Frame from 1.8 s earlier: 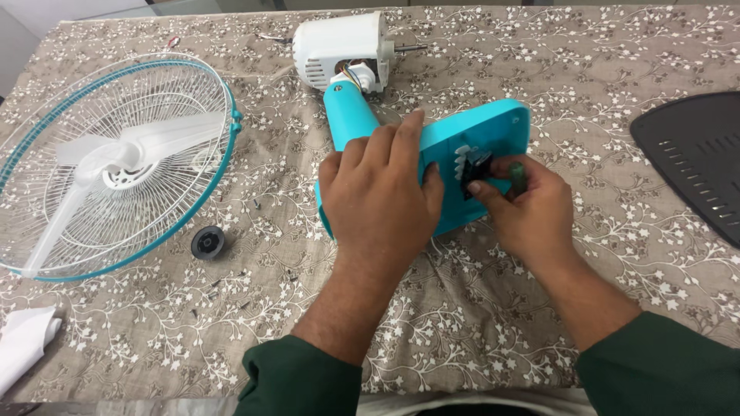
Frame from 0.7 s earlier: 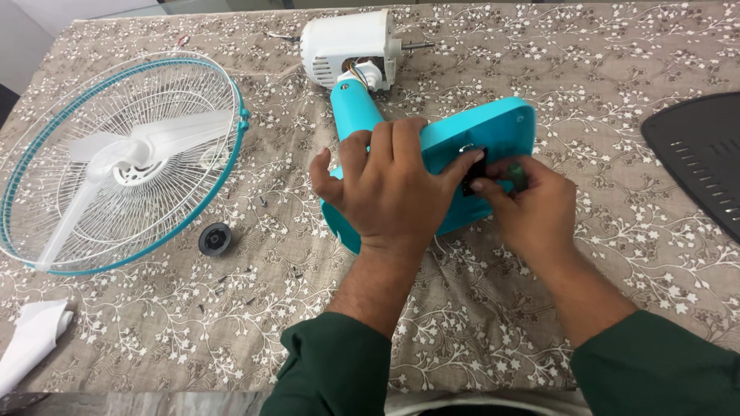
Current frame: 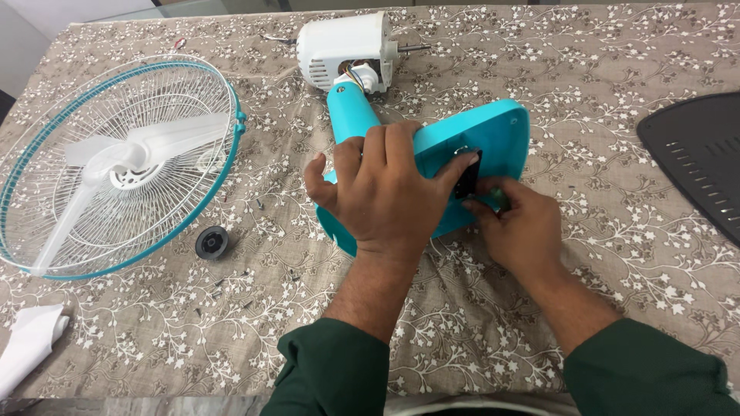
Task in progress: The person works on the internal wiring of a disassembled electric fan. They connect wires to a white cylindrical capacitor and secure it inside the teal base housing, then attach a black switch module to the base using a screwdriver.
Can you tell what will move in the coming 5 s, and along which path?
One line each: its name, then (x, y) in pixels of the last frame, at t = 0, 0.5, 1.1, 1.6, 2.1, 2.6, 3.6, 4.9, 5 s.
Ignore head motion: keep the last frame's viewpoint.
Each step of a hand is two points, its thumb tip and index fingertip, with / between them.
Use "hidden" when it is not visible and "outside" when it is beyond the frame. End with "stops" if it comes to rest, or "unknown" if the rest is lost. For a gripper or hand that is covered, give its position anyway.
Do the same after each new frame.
green-handled screwdriver: (499, 201) (486, 207) (484, 206) (482, 206) (480, 207) (479, 208) (487, 189) (485, 202) (485, 203)
left hand: (468, 149)/(407, 134) (469, 145)/(407, 130) (451, 170)/(416, 121) (452, 174)/(420, 121) stops
right hand: (469, 203)/(481, 186) (470, 202)/(477, 192) (475, 204)/(484, 191) (470, 205)/(483, 199) (471, 210)/(477, 203) (463, 206)/(482, 194) (459, 187)/(478, 137) (470, 203)/(486, 194) (469, 203)/(485, 192)

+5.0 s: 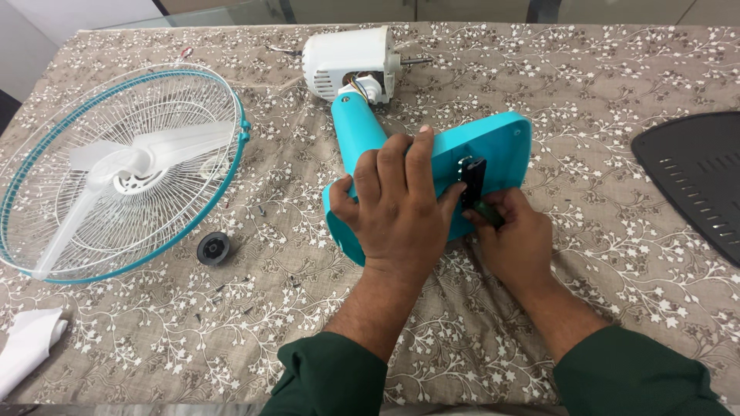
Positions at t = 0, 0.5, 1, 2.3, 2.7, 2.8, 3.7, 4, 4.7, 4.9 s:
left hand: (460, 183)/(425, 132) (460, 180)/(425, 130) (460, 184)/(425, 131) (464, 177)/(459, 165) (470, 172)/(468, 158) (474, 173)/(465, 159) (475, 181)/(461, 164) (473, 176)/(464, 164) (474, 181)/(461, 164) (478, 185)/(466, 167)
right hand: (471, 212)/(487, 201) (471, 214)/(485, 203) (467, 215)/(490, 192) (483, 214)/(489, 200) (485, 219)/(487, 200) (484, 218)/(487, 198) (474, 224)/(489, 195) (482, 222)/(489, 200) (481, 223)/(490, 194) (480, 214)/(512, 185)

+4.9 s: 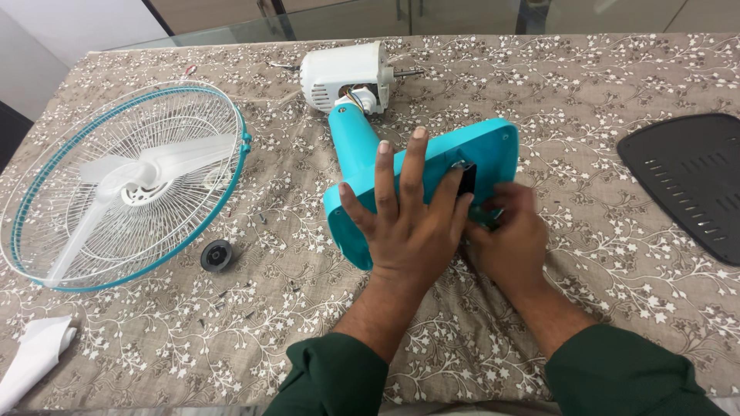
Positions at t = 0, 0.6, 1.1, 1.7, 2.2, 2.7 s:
green-handled screwdriver: (483, 216) (436, 293) (323, 318) (266, 283) stops
left hand: (467, 188)/(455, 172) (430, 320)/(417, 281) (299, 324)/(300, 321) (251, 297)/(241, 299) (183, 331)/(174, 320) (232, 329)/(224, 317)
right hand: (472, 217)/(502, 189) (439, 306)/(443, 285) (373, 340)/(372, 313) (372, 339)/(379, 321) (345, 344)/(346, 321) (299, 347)/(304, 329)

